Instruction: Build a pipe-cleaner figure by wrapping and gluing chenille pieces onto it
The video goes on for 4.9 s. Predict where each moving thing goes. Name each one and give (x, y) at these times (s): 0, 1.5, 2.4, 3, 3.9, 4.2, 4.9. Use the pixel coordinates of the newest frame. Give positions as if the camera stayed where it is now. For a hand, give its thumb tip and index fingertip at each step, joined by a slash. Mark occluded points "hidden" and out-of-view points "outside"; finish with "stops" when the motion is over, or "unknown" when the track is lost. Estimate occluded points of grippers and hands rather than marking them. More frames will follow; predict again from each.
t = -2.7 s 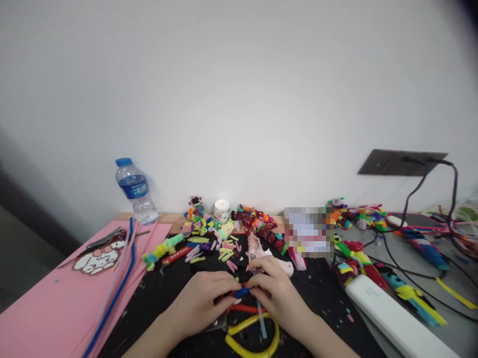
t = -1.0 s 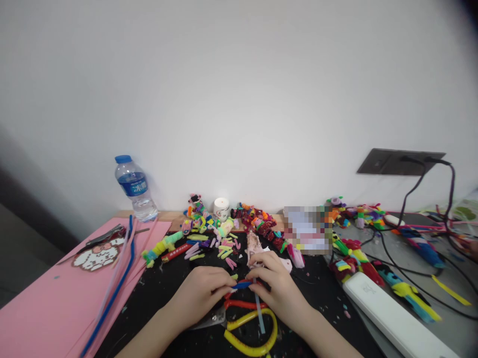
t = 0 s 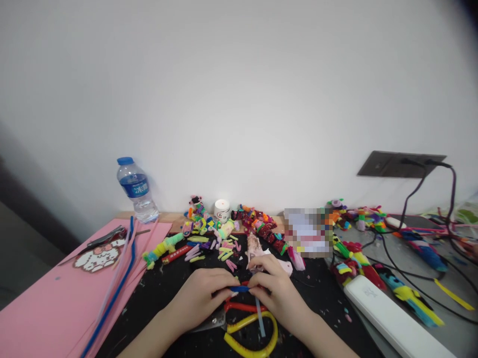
short blue pipe-cleaner piece: (240, 289) (228, 284) stops
pale pink pipe-cleaner piece: hidden hidden hidden hidden (240, 282) (239, 282) (248, 267)
left hand: (234, 290)/(244, 291) (218, 278)/(226, 281) (194, 244)/(196, 240) (193, 249)/(196, 250) (239, 286)/(242, 287) (239, 280)/(242, 289) (226, 266)/(231, 265)
right hand: (253, 286)/(249, 291) (255, 283)/(246, 276) (255, 281)/(250, 286) (263, 269)/(257, 276) (254, 279)/(247, 285) (252, 282)/(245, 292) (261, 273)/(256, 280)

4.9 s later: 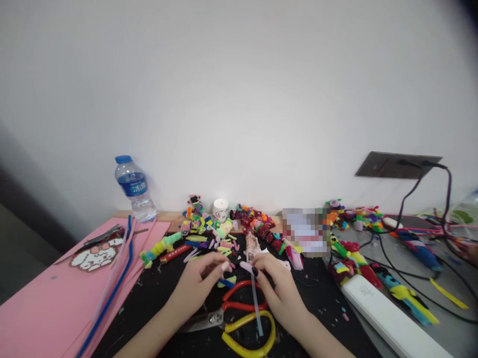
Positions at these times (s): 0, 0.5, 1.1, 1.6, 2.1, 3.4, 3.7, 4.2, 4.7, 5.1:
pale pink pipe-cleaner piece: (246, 266) (247, 263) (243, 278) (244, 281) (247, 271) (245, 282) (244, 281) stops
bright pink pipe-cleaner piece: (230, 264) (230, 265) (239, 274) (241, 276) (224, 254) hidden hidden hidden hidden hidden
left hand: (225, 265)/(230, 264) (225, 262)/(231, 266) (239, 274)/(243, 275) (244, 277)/(243, 291) (223, 254)/(229, 251) (241, 282)/(245, 289) stops

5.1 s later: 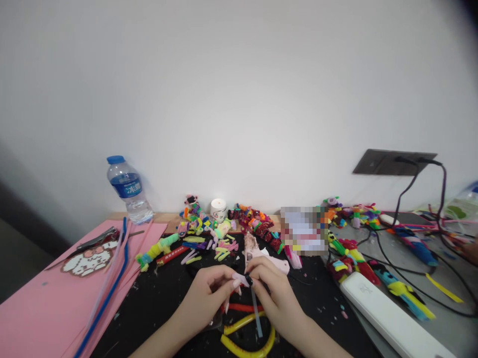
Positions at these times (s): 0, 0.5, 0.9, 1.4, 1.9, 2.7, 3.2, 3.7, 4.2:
pale pink pipe-cleaner piece: (240, 279) (246, 295) (244, 290) (245, 289) (243, 280) (218, 250) (221, 256) stops
pink hot glue gun: (252, 252) (252, 252) (252, 252) (252, 252) (252, 252) (260, 254) (255, 265) stops
left hand: (240, 281)/(240, 290) (245, 299)/(245, 312) (240, 288)/(243, 296) (239, 290)/(243, 301) (237, 282)/(241, 296) (218, 259)/(220, 264) (219, 263)/(222, 268) stops
right hand: (255, 279)/(252, 289) (258, 277)/(254, 286) (259, 274)/(253, 282) (259, 274)/(253, 282) (262, 269)/(257, 277) (267, 264)/(263, 250) (257, 274)/(255, 274) (255, 275)/(258, 279) (257, 272)/(260, 277)

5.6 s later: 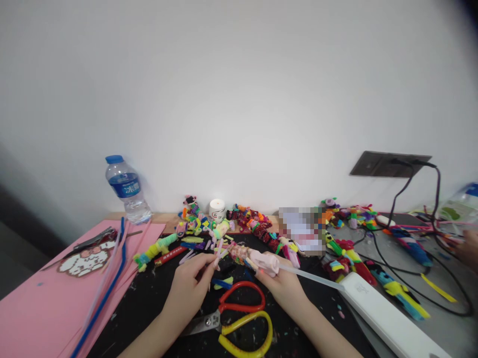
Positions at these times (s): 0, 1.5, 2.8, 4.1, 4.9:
pale pink pipe-cleaner piece: (218, 253) (235, 277) (238, 284) (237, 285) (238, 281)
pink hot glue gun: (256, 260) (249, 253) stops
left hand: (216, 262)/(220, 265) (233, 282)/(233, 292) (237, 287)/(234, 298) (231, 285)/(241, 289) (229, 283)/(238, 287)
right hand: (258, 269)/(263, 277) (252, 284)/(245, 252) (249, 280)/(241, 277) (247, 282)/(240, 282) (251, 277)/(242, 275)

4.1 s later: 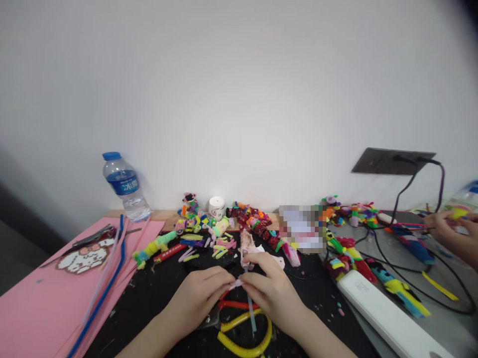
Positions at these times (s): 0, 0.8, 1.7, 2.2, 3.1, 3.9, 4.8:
left hand: (230, 283)/(239, 287) (228, 281)/(237, 285) (229, 282)/(237, 284) (231, 285)/(237, 291) (231, 287)/(233, 297) (228, 283)/(234, 283) (226, 278)/(232, 282)
right hand: (246, 280)/(239, 280) (250, 275)/(241, 273) (250, 276)/(242, 275) (248, 279)/(240, 280) (247, 281)/(239, 283) (249, 278)/(242, 280) (255, 270)/(249, 272)

